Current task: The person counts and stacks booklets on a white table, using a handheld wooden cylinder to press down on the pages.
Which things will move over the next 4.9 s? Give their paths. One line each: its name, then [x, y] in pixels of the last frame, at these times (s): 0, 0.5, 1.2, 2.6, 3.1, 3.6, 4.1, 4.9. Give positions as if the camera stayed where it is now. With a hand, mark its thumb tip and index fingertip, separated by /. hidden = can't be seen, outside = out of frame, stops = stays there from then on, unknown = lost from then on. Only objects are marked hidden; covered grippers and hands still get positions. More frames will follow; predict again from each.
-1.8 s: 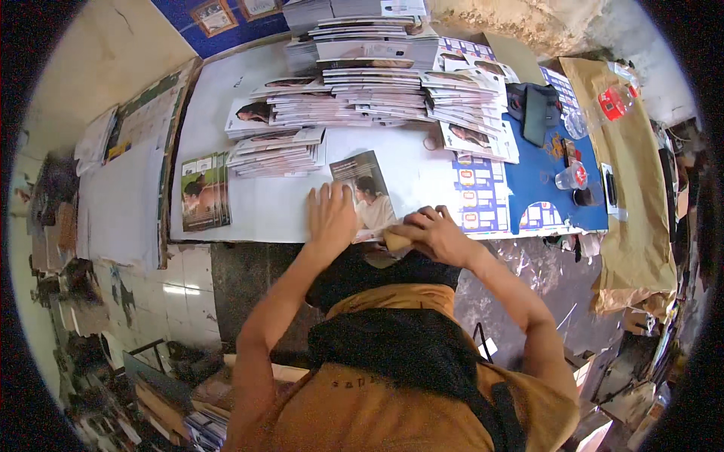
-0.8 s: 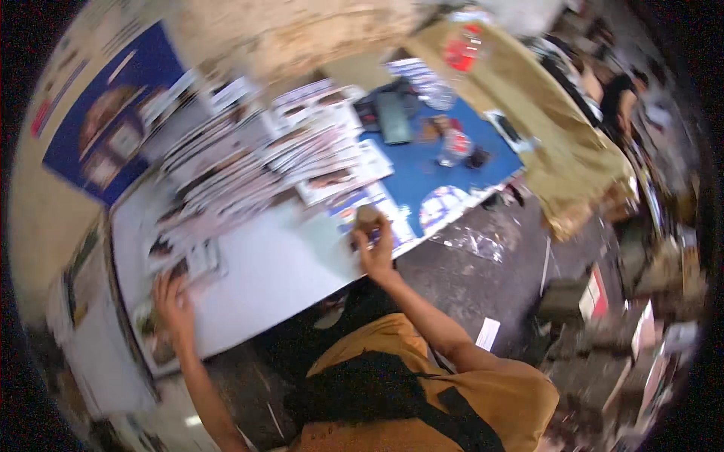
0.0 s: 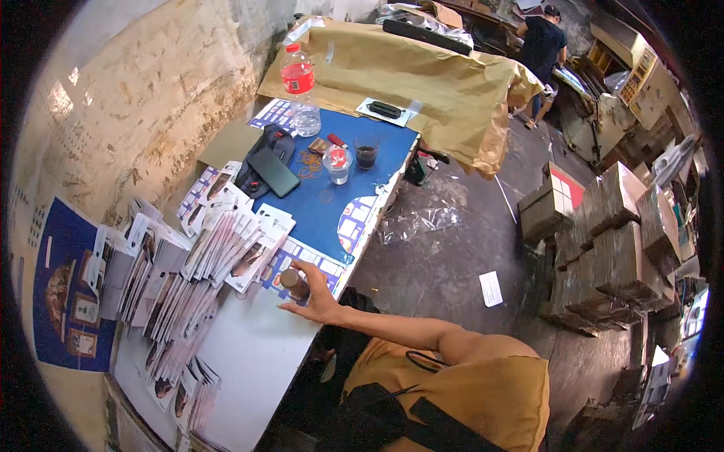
printed booklet: [231, 427] [253, 405] [264, 389] [282, 393] [259, 402] [273, 396] [270, 393] [251, 356]
left hand: [193, 447]/outside [249, 432]/[244, 413] [259, 398]/[245, 372] [265, 391]/[243, 380] [277, 395]/[228, 387] [256, 400]/[244, 373] [252, 388]/[242, 365] [261, 398]/[223, 364]
right hand: [284, 300]/[296, 258] [283, 396]/[260, 404] [282, 406]/[277, 390] [300, 371]/[263, 374] [295, 408]/[293, 400] [284, 396]/[283, 391] [271, 374]/[280, 375] [242, 318]/[245, 325]

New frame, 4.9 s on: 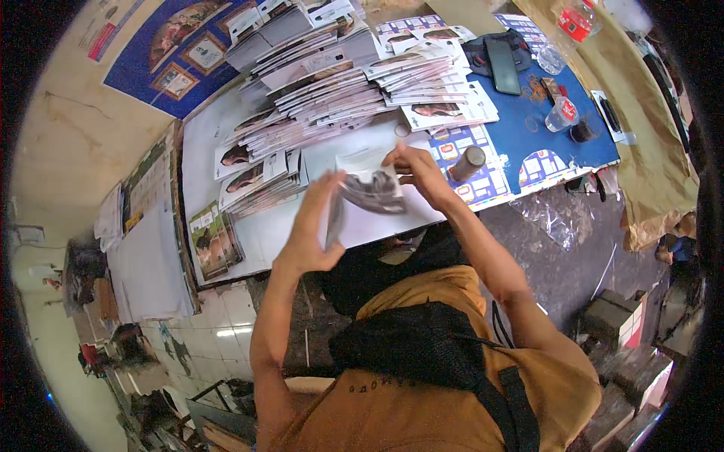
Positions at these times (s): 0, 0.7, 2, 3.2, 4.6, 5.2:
wooden cylinder: [466, 164] [466, 164] [466, 164] [466, 164] [390, 207] [486, 155]
printed booklet: [368, 190] [367, 178] [346, 183] [355, 188] [358, 187] [350, 236]
left hand: [339, 234]/[337, 175] [383, 199]/[366, 168] [350, 211]/[339, 191] [350, 210]/[340, 192] [353, 212]/[343, 190] [336, 233]/[331, 214]
right hand: [393, 151]/[385, 159] [405, 161]/[395, 166] [365, 200]/[356, 172] [366, 201]/[364, 173] [408, 199]/[384, 189] [470, 153]/[487, 138]

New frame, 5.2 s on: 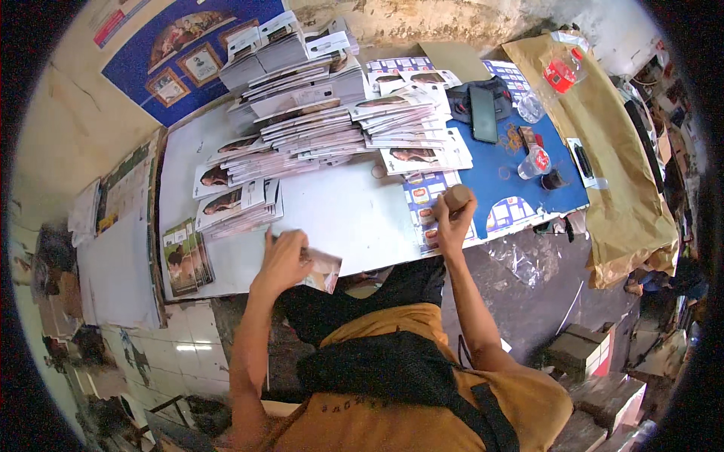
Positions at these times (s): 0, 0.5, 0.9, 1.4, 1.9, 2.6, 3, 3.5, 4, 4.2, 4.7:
printed booklet: [319, 269] [203, 274] [189, 232] [229, 194] stops
printed booklet: [181, 257] [181, 257] [181, 257] [181, 257] [183, 253] [157, 279] [173, 268] [178, 262] [284, 264] [321, 227] [304, 261]
left hand: [305, 264]/[302, 246] [200, 294]/[194, 289] [192, 253]/[193, 243] [224, 240]/[214, 217] [193, 272]/[172, 272] [161, 297]/[155, 294] [164, 288]/[164, 283] [172, 277]/[165, 278] [250, 272]/[249, 257] [278, 258]/[263, 233] [273, 262]/[274, 248]
right hand: [440, 197]/[458, 184] [488, 192]/[479, 170] [497, 192]/[493, 173] [466, 122]/[492, 109] [481, 132]/[506, 120] [470, 196]/[489, 179] [385, 234]/[391, 215] [394, 234]/[394, 224] [326, 278]/[306, 253] [350, 248]/[347, 242] [341, 271]/[331, 252]

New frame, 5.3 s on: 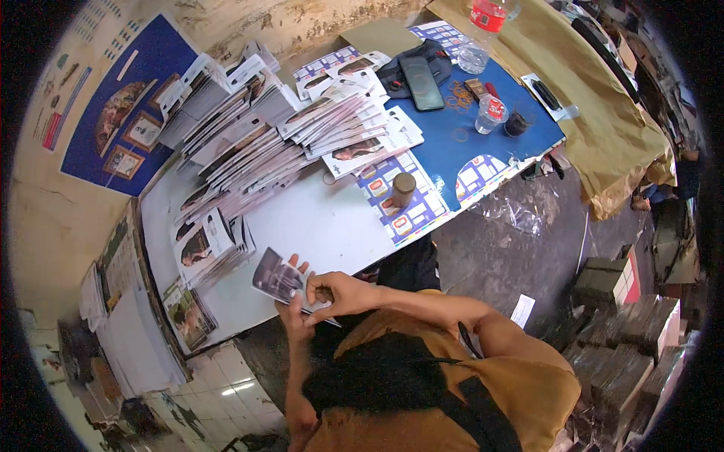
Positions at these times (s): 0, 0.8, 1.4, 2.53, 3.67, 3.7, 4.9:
wooden cylinder: [403, 190] [403, 190] [403, 190] [403, 190] [403, 190] [403, 190] [342, 217]
printed booklet: [285, 285] [295, 294] [270, 269] [310, 244] [289, 253] [289, 253] [300, 257]
left hand: [298, 290]/[281, 259] [293, 281]/[293, 259] [257, 273]/[271, 255] [339, 256]/[319, 229] [295, 269]/[282, 251] stops
right hand: [310, 319]/[319, 300] [313, 298]/[325, 299] [310, 245]/[308, 244] [349, 217]/[351, 221] [308, 266]/[294, 244] [308, 266]/[294, 244] [347, 230]/[332, 215]

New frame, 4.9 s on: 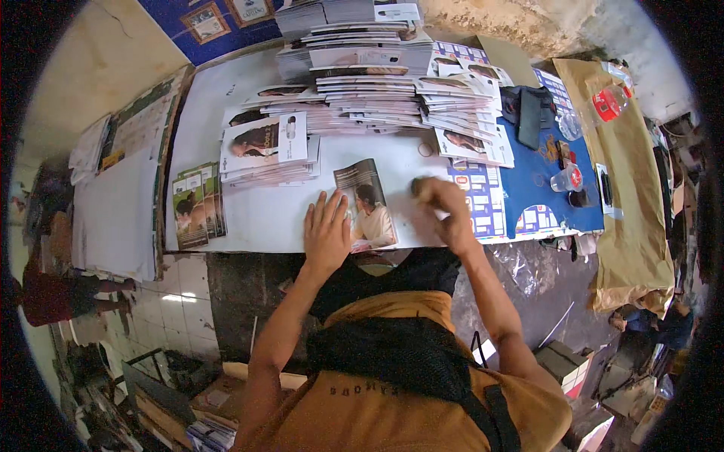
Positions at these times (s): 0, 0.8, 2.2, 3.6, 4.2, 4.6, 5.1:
wooden cylinder: [425, 190] [394, 251] [483, 203] stops
printed booklet: [365, 205] [365, 202] [272, 149] stops
printed booklet: [192, 210] [192, 210] [192, 210] [350, 229] [344, 239] [371, 223] [392, 199]
left hand: [347, 217]/[343, 194] [353, 209]/[355, 182] [272, 180]/[272, 165] [336, 223]/[337, 210] [351, 237]/[353, 201] [378, 208]/[396, 197] [407, 199]/[428, 196]
right hand: [425, 204]/[423, 184] [409, 255]/[388, 238] [469, 197]/[495, 187] [381, 246]/[375, 241] [390, 279]/[385, 263] [522, 136]/[548, 135] [524, 114]/[549, 116]

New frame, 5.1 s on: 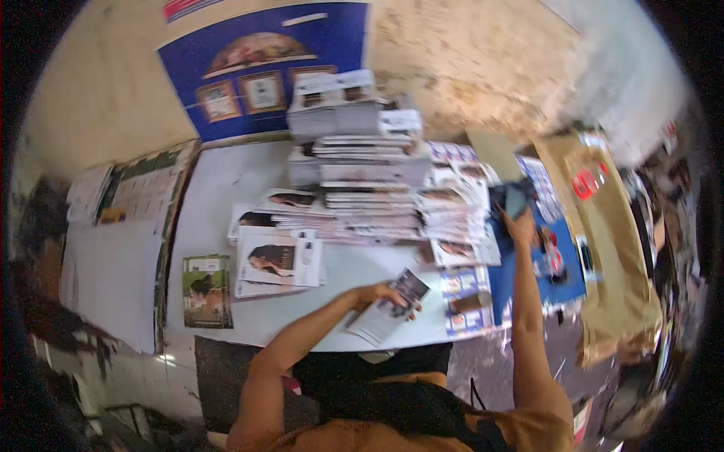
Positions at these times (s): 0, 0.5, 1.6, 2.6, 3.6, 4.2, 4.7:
printed booklet: [388, 307] [373, 311] hidden [365, 317] [526, 283] [406, 319] [364, 321]
dark smartphone: [515, 203] [410, 57] [255, 124] [252, 131] stops
left hand: [400, 304]/[417, 298] [421, 307]/[432, 304] [418, 300]/[434, 303] [355, 290]/[374, 275] [342, 409]/[390, 380] [365, 357]/[365, 307] [368, 338]/[375, 284]
right hand: [502, 208]/[525, 204] [381, 75]/[418, 41] [241, 134]/[275, 114] [355, 342]/[374, 319] [519, 282]/[510, 276] [419, 322]/[419, 324] [372, 334]/[372, 329]

